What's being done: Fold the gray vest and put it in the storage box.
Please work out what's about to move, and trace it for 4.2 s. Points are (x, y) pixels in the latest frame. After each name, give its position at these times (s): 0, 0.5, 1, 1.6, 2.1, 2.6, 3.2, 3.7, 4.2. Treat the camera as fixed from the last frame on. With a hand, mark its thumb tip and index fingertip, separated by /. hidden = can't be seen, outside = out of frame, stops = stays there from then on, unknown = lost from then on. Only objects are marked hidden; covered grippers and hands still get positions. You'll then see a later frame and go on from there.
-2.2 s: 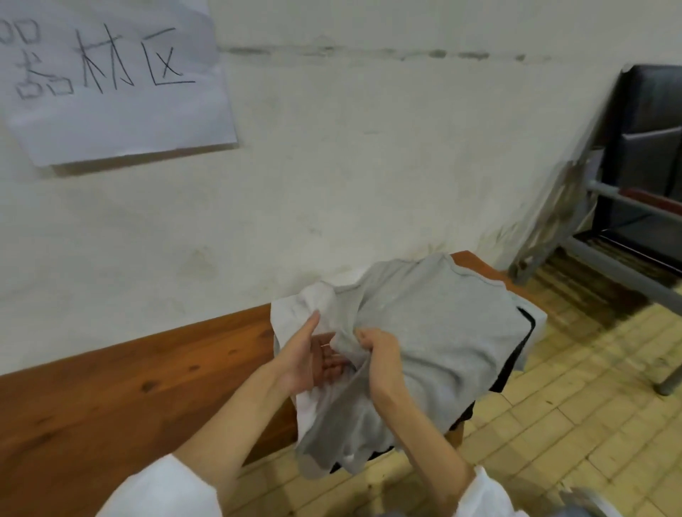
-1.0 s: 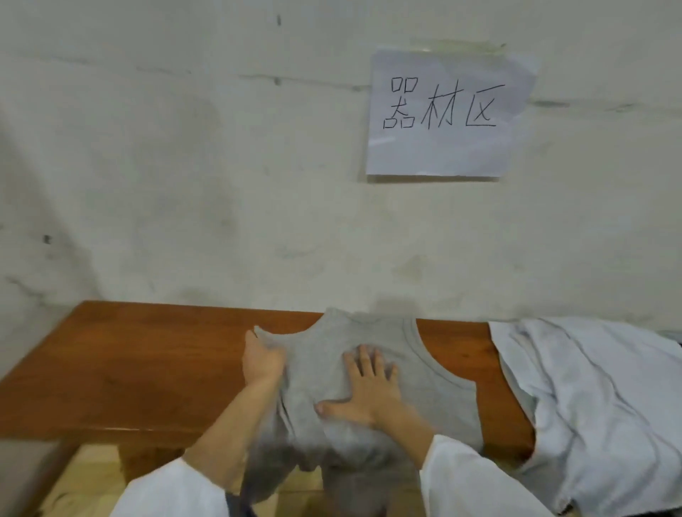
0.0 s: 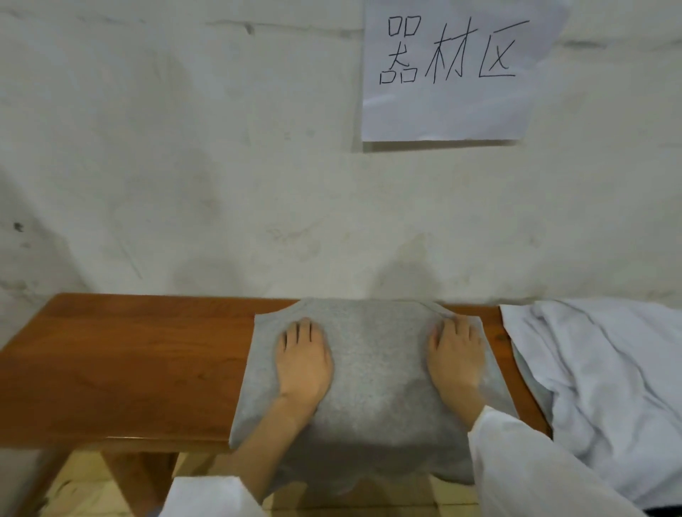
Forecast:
gray vest: (373, 389) (370, 398) (377, 407) (367, 397) (360, 393) (365, 400) (386, 433) (395, 442) (380, 384)
left hand: (322, 342)/(312, 332) (317, 349)/(298, 322) (332, 421)/(342, 414) (264, 487)/(252, 471) (257, 503)/(246, 500) (243, 496)/(244, 508) (241, 428)/(248, 397) (208, 385)/(220, 384) (227, 308)/(235, 316)
right hand: (434, 328)/(446, 317) (421, 353)/(446, 321) (451, 417)/(448, 396) (463, 480)/(484, 473) (461, 511)/(472, 515) outside (539, 462)/(529, 428) (568, 415)/(567, 428) (520, 313)/(517, 329)

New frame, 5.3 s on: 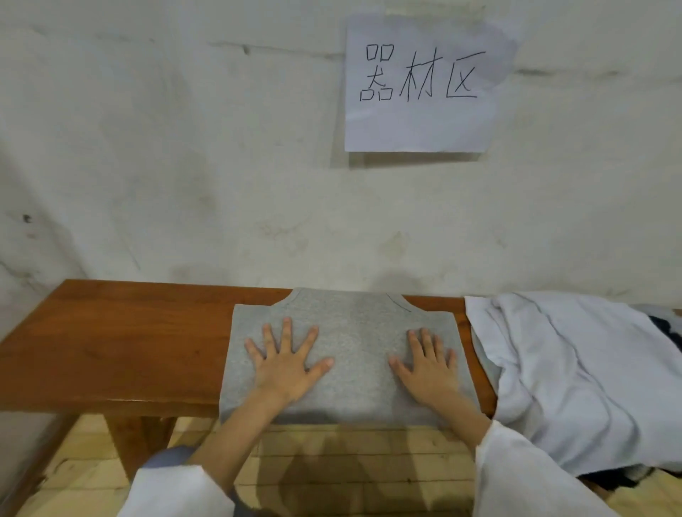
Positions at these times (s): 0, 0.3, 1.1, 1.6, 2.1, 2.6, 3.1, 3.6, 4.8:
gray vest: (350, 360) (349, 365) (347, 365) (354, 371) (359, 397) (369, 410) (359, 375) (348, 350) (354, 364)
left hand: (332, 356)/(314, 321) (325, 395)/(325, 401) (263, 403)/(264, 405) (198, 363)/(199, 367) (211, 380)/(254, 375) (211, 378)/(246, 375) (230, 311)/(245, 305) (329, 327)/(325, 314) (346, 369)/(337, 339)
right hand: (394, 355)/(412, 328) (398, 392)/(392, 406) (435, 398)/(429, 405) (517, 366)/(498, 384) (544, 382)/(527, 411) (579, 377)/(563, 418) (498, 310)/(477, 334) (381, 327)/(406, 309) (375, 366)/(371, 327)

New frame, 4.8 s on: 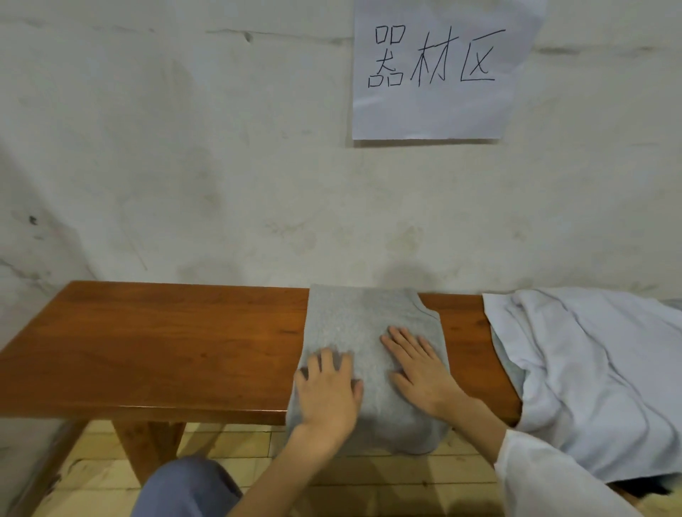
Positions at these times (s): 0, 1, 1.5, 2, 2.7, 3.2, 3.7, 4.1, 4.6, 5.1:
gray vest: (368, 368) (364, 388) (366, 392) (365, 404) (402, 271) (372, 376) (370, 374) (368, 373) (357, 365) (367, 361)
left hand: (359, 372)/(348, 341) (347, 450)/(337, 384) (341, 412)/(348, 367) (346, 403)/(346, 403) (325, 269)/(354, 255) (326, 426)/(350, 395) (307, 326)/(304, 330) (308, 327)/(305, 331) (297, 320)/(291, 313) (370, 371)/(355, 353)
right hand: (390, 370)/(385, 328) (393, 422)/(406, 374) (419, 425)/(403, 360) (416, 413)/(412, 411) (467, 260)/(455, 246) (442, 411)/(420, 403) (409, 325)/(417, 311) (408, 323)/(415, 323) (386, 305)/(400, 278) (385, 358)/(399, 323)

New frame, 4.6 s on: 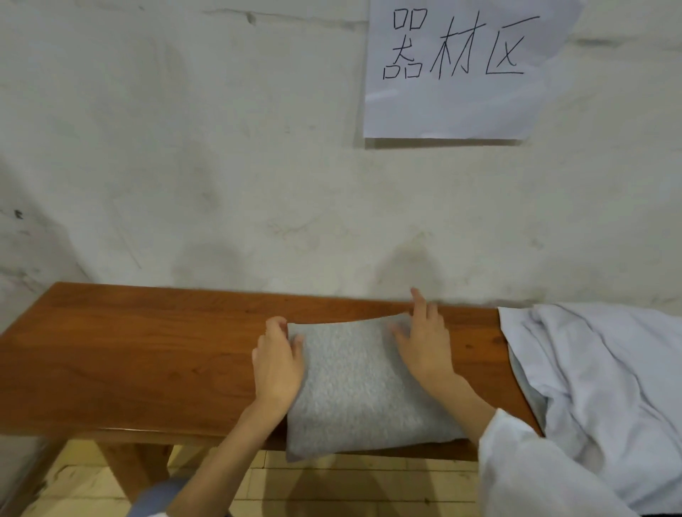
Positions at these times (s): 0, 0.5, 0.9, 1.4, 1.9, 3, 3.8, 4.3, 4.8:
gray vest: (362, 386) (374, 385) (367, 395) (368, 398) (512, 474) outside outside outside outside
left hand: (298, 335)/(291, 326) (377, 395)/(360, 371) (307, 380)/(300, 367) (316, 398)/(313, 407) (442, 419)/(465, 402) outside outside outside outside
right hand: (395, 320)/(411, 290) (395, 385)/(409, 340) (433, 386)/(466, 352) (431, 397)/(450, 397) (613, 485)/(566, 440) outside outside outside outside

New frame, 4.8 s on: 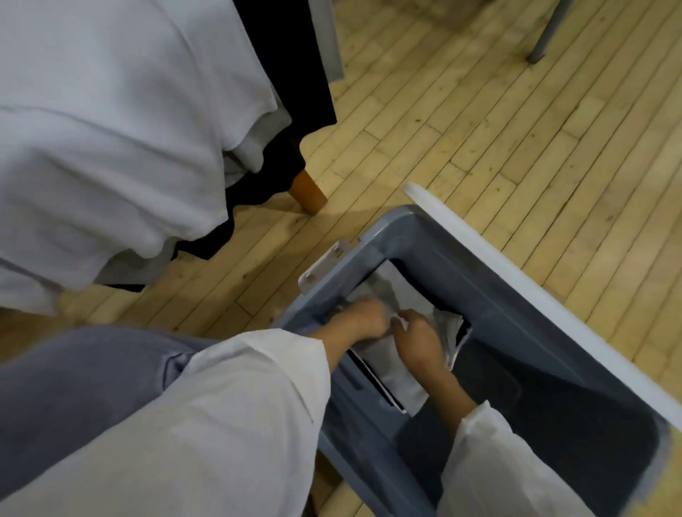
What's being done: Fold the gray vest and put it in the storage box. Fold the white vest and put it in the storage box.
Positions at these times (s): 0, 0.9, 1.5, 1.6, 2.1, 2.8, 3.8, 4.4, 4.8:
white vest: (112, 144) (112, 144) (112, 120) (114, 125) outside outside outside outside outside
left hand: (389, 319)/(380, 315) outside outside outside unknown
right hand: (396, 319)/(400, 316) outside outside outside outside outside outside outside outside

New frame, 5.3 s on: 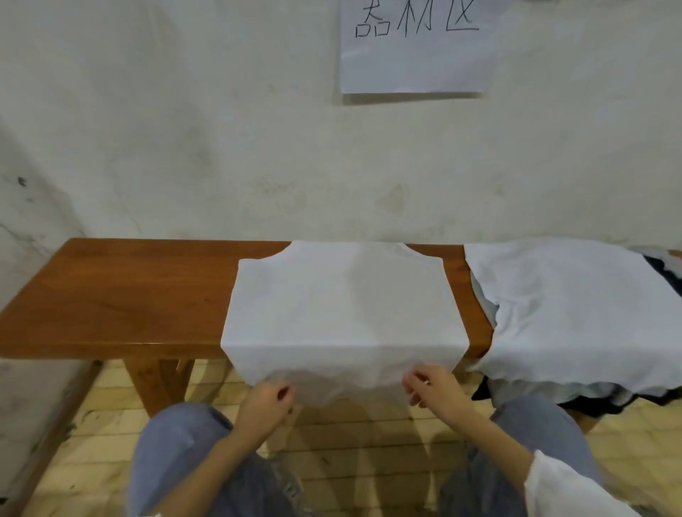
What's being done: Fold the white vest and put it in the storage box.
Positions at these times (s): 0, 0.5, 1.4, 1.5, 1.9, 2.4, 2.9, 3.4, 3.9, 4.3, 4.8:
white vest: (343, 320) (342, 317) (344, 325) (345, 331) (347, 325) (349, 313) (350, 300) stops
left hand: (297, 384)/(291, 403) (266, 388)/(255, 381) (235, 381)/(243, 391) (247, 375)/(247, 382) (208, 333)/(215, 342) (186, 291)/(184, 292) (211, 246)/(218, 263) (246, 253)/(232, 245) (329, 292)/(310, 268) (259, 314)/(254, 306) (253, 341)/(256, 338)
right hand: (407, 377)/(405, 387) (417, 388)/(421, 381) (450, 389)/(454, 384) (451, 370)/(460, 367) (478, 346)/(472, 321) (503, 292)/(502, 302) (480, 257)/(478, 271) (448, 251)/(457, 254) (385, 300)/(401, 272) (442, 312)/(443, 313) (450, 336)/(451, 337)

